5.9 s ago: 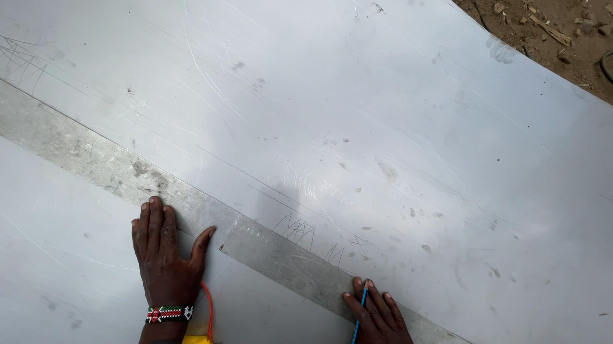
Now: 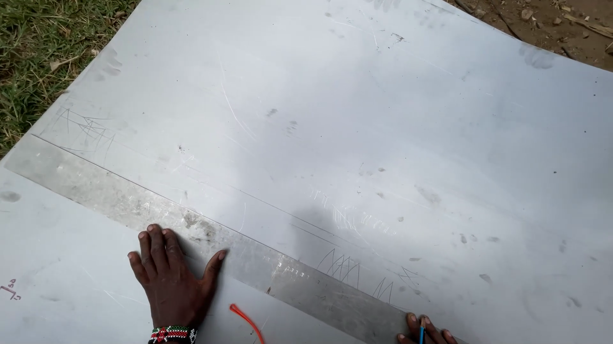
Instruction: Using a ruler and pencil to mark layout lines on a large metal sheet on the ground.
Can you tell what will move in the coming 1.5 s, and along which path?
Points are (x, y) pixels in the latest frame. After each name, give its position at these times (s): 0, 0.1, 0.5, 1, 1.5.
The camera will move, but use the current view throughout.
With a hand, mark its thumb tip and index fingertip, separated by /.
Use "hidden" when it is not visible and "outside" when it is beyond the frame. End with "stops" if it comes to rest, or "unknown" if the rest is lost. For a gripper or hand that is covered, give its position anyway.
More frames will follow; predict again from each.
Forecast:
blue pencil: hidden (424, 334) (427, 319) (419, 335) (419, 332)

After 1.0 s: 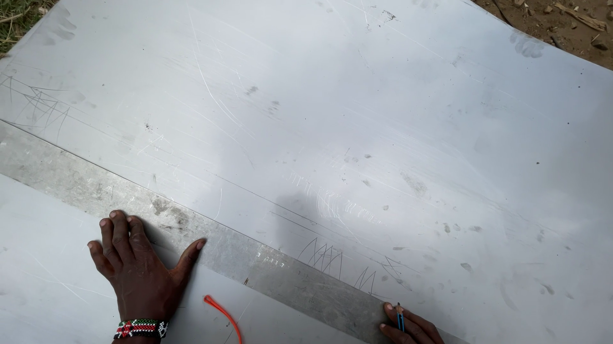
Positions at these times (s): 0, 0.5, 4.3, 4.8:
blue pencil: (400, 320) (401, 318) hidden (393, 301)
right hand: (384, 337)/(379, 322) outside/(379, 321) (341, 305)/(276, 266) (343, 303)/(273, 265)

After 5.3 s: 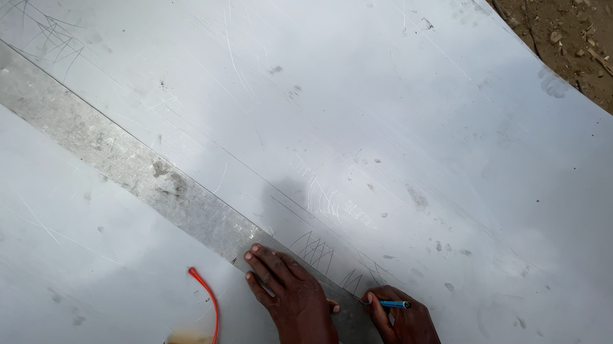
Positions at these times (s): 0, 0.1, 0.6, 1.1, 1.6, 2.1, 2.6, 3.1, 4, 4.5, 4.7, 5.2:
blue pencil: (386, 304) (388, 309) (338, 278) (295, 245) (255, 214) (233, 203) (217, 223) (241, 219) (30, 25) outside (1, 3) outside
left hand: (328, 291)/(274, 253) (311, 272)/(278, 254) (299, 271)/(281, 254) (309, 266)/(283, 243) (347, 298)/(283, 248) (314, 264)/(282, 246) (263, 266)/(252, 270) (126, 141)/(85, 107) (118, 140)/(67, 104) (115, 138)/(66, 105) stops
right hand: (373, 296)/(365, 300) (368, 300)/(360, 300) (330, 278)/(323, 279) (289, 244)/(281, 248) (245, 216)/(237, 221) (227, 206)/(225, 214) (238, 230)/(213, 233) (249, 226)/(232, 219) (9, 27)/(17, 44) outside/(6, 36) outside outside/(3, 34)

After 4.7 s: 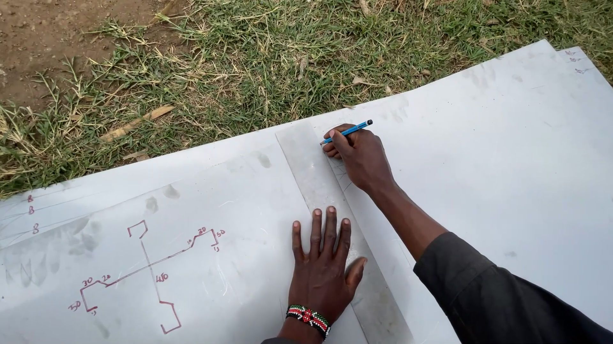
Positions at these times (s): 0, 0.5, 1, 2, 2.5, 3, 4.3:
blue pencil: (347, 133) (344, 133) (339, 122) (356, 154) (362, 180) (379, 207) (385, 224)
right hand: (337, 135)/(326, 143) (332, 134)/(326, 145) (328, 124)/(321, 134) (348, 165)/(360, 174) (351, 178)/(345, 187) (364, 209)/(360, 218) (370, 226)/(376, 246)

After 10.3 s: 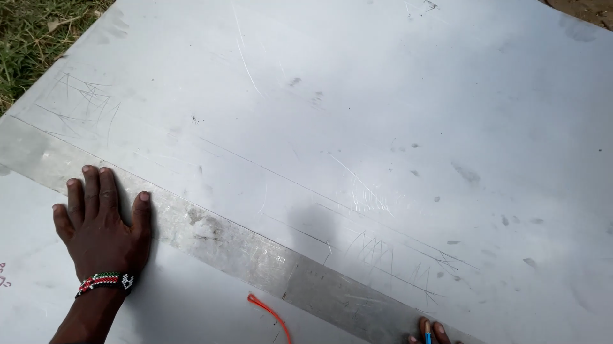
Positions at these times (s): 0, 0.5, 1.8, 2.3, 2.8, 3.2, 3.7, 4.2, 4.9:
long metal ruler: (247, 254) (250, 260) (268, 249) (268, 249) (261, 227) stops
blue pencil: hidden (430, 339) hidden hidden hidden (70, 112) (33, 102) (19, 99) (22, 99)
left hand: (143, 196)/(104, 170) (150, 197)/(111, 171) (165, 186)/(127, 168) (160, 192)/(122, 166) (159, 194)/(114, 169) (140, 192)/(90, 169) (129, 190)/(82, 169) stops

